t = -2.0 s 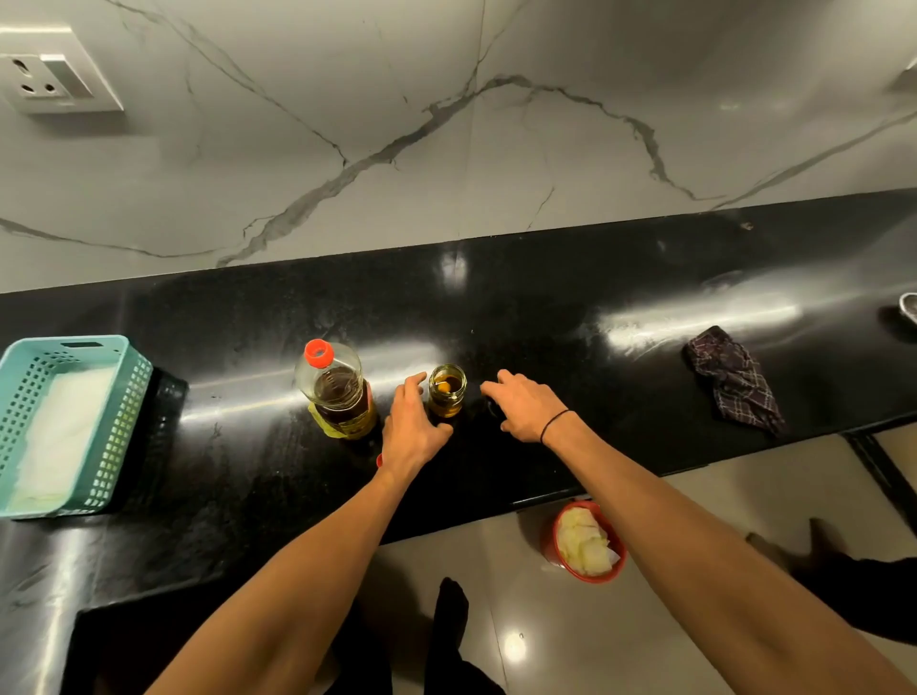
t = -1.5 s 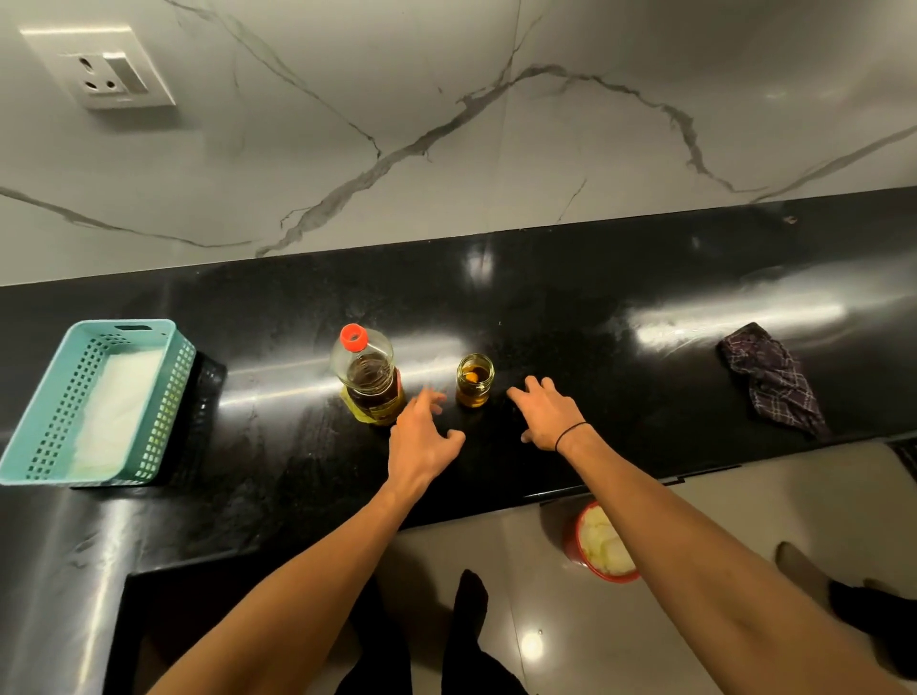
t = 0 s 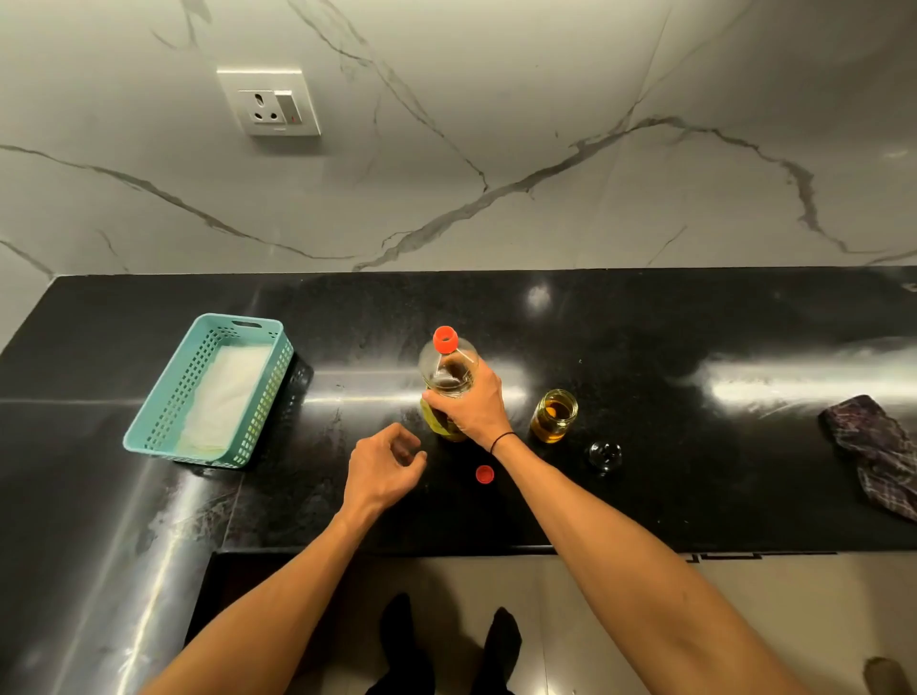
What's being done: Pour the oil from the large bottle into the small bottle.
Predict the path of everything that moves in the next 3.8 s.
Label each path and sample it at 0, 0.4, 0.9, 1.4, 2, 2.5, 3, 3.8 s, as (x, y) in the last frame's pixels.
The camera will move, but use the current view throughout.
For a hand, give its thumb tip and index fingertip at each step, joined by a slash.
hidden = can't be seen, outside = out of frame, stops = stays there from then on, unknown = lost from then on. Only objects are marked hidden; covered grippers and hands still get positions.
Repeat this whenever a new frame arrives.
large plastic oil bottle: (449, 384) (491, 329) (638, 339) (634, 371) (599, 406) (598, 387) (603, 354) (598, 317)
small glass oil bottle: (553, 416) (553, 416) (557, 416) (547, 409) (497, 408) (500, 391) (486, 356) (472, 338)
left hand: (424, 457)/(416, 451) (475, 449)/(462, 429) (580, 450)/(548, 396) (570, 428)/(547, 403) (521, 424)/(497, 403) (522, 410)/(497, 385) (505, 377)/(476, 352) (490, 355)/(462, 329)
right hand: (426, 395)/(444, 368) (466, 344)/(488, 312) (605, 347)/(632, 316) (605, 385)/(629, 348) (580, 428)/(595, 386) (580, 419)/(597, 379) (561, 378)/(577, 339) (551, 349)/(561, 294)

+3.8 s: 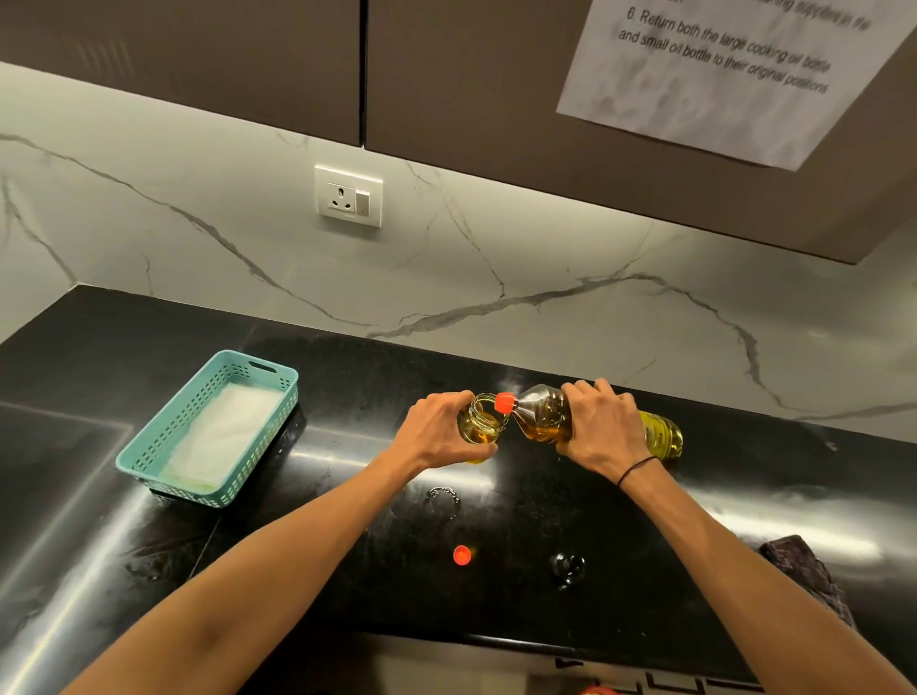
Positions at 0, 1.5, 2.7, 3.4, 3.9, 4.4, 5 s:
large plastic oil bottle: (593, 424) (601, 414) (606, 418) (611, 420) stops
right hand: (551, 444)/(565, 399) (560, 434)/(572, 389) (564, 439)/(576, 394) stops

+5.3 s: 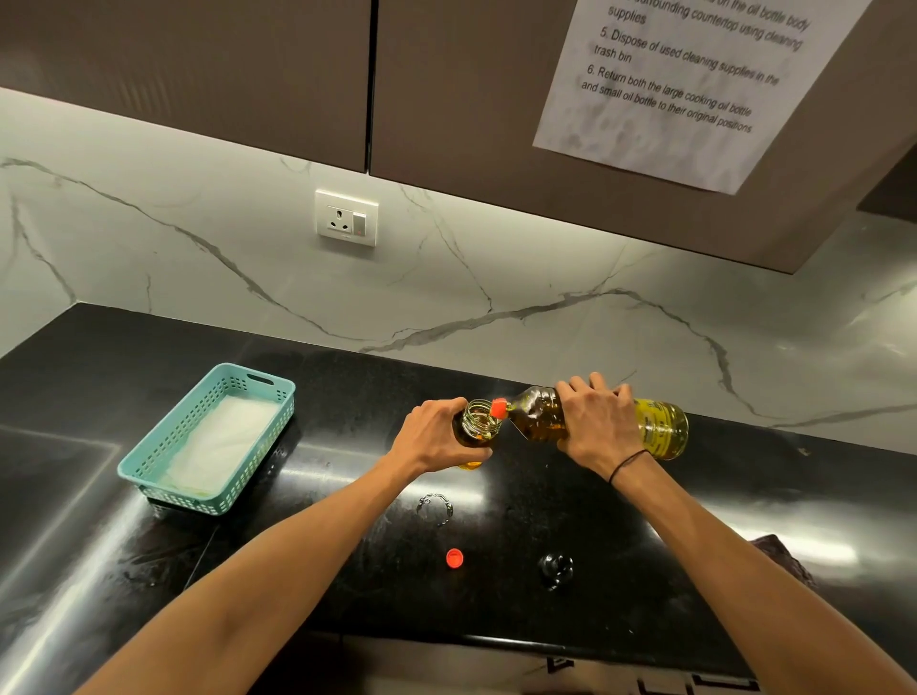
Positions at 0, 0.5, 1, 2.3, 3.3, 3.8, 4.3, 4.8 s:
large plastic oil bottle: (595, 421) (595, 421) (595, 421) (578, 431) (522, 457) (473, 451) (468, 456) (483, 456)
small glass oil bottle: (477, 426) (477, 428) (476, 428) (477, 410) (457, 417) (415, 416) (408, 419) (420, 439)
left hand: (493, 445)/(467, 416) (493, 447)/(467, 421) (491, 447)/(467, 420) (497, 429)/(473, 398) (478, 435)/(452, 404) (434, 432)/(409, 407) (427, 439)/(403, 409) (441, 460)/(415, 428)
right hand: (554, 441)/(564, 398) (556, 440)/(564, 399) (557, 438)/(564, 399) (534, 447)/(558, 413) (486, 466)/(511, 436) (437, 462)/(463, 435) (431, 482)/(460, 451) (477, 523)/(491, 506)

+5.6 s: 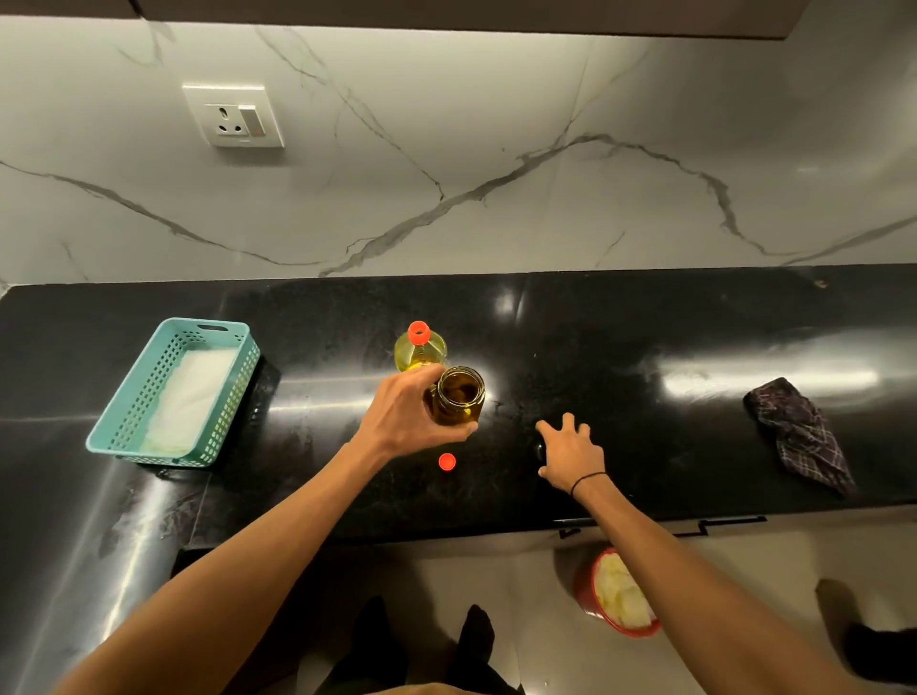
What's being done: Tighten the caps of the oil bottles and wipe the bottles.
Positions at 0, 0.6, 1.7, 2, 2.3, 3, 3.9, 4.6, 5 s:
small glass oil bottle: (457, 397) (475, 389) (497, 372) (505, 372) (507, 360) (506, 348) (485, 347) (496, 356) (508, 393)
black bottle cap: (545, 450) (542, 426) (514, 349) (517, 344) (530, 332) (526, 319) (500, 324) (513, 335) (520, 378)
left hand: (476, 422)/(456, 382) (494, 413)/(471, 379) (523, 389)/(504, 361) (530, 384)/(502, 367) (535, 377)/(505, 354) (534, 363)/(501, 337) (516, 364)/(483, 343) (526, 371)/(497, 354) (537, 410)/(512, 386)
right hand: (543, 471)/(541, 427) (539, 448)/(538, 419) (517, 378)/(486, 339) (490, 376)/(526, 331) (530, 375)/(513, 319) (522, 370)/(517, 294) (487, 357)/(495, 311) (499, 364)/(512, 320) (514, 403)/(523, 364)

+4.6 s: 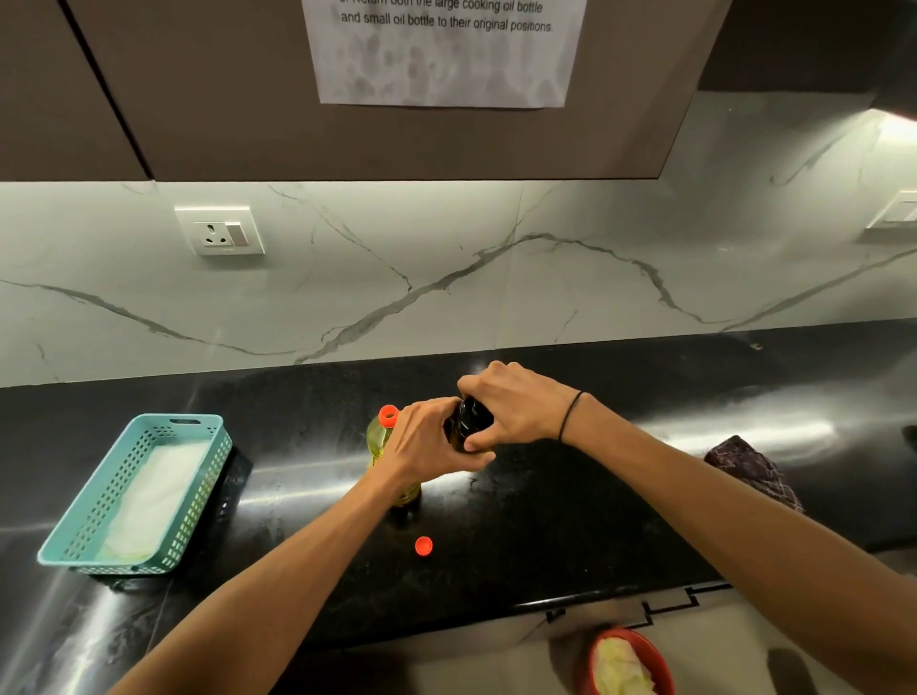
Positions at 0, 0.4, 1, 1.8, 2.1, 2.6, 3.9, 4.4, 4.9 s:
small glass oil bottle: (461, 434) (477, 470) (481, 493) stops
black bottle cap: (474, 414) (488, 453) (487, 475) (483, 473) stops
red bottle cap: (424, 546) (424, 546) hidden hidden hidden hidden hidden hidden (387, 408)
left hand: (490, 448)/(462, 433) (506, 484)/(481, 462) (505, 501)/(482, 482) (502, 498)/(482, 479) (499, 499)/(482, 482) (496, 496)/(461, 441) (367, 498)/(345, 487) (371, 455)/(349, 428) (388, 456)/(366, 405)
right hand: (463, 443)/(473, 401) (482, 479)/(488, 440) (485, 499)/(488, 465) (478, 495)/(487, 464) (476, 497)/(487, 465) (473, 493)/(482, 429) (424, 561)/(403, 525) (381, 510)/(374, 485) (386, 416)/(385, 401)

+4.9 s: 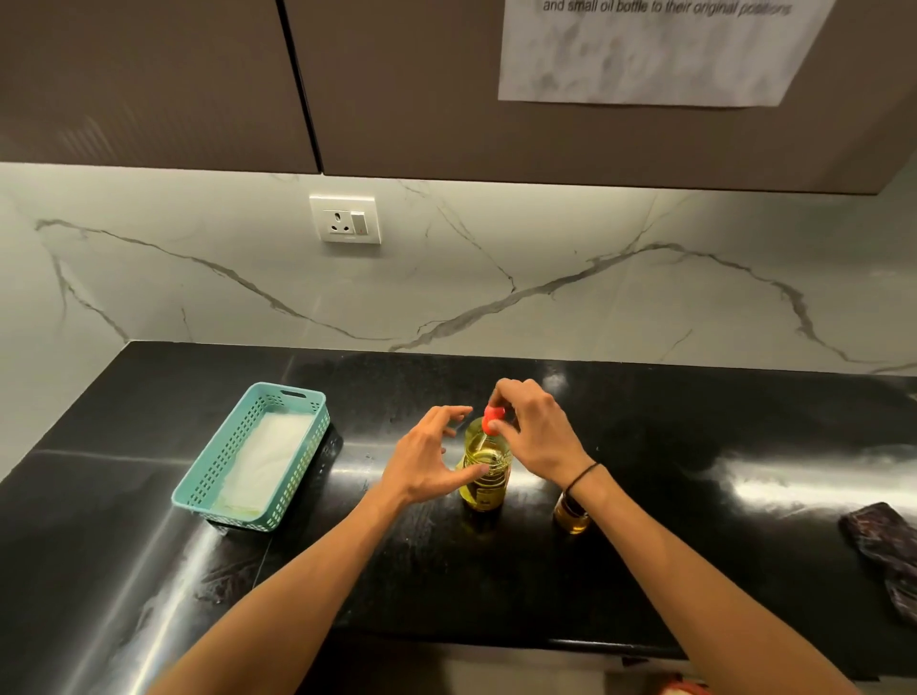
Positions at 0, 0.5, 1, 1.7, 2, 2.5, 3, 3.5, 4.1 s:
left hand: (489, 465)/(469, 408) (503, 455)/(481, 421) (502, 458)/(483, 422) (502, 460)/(483, 418) (500, 464)/(476, 407) (335, 438)/(328, 428) (210, 484)/(204, 481) (197, 469)/(191, 464) (200, 464)/(194, 459)
right hand: (492, 423)/(494, 409) (493, 427)/(481, 418) (477, 432)/(477, 408) (482, 423)/(466, 405) (467, 432)/(475, 401) (373, 422)/(375, 402) (267, 453)/(275, 443) (255, 476)/(252, 453) (255, 456)/(249, 455)

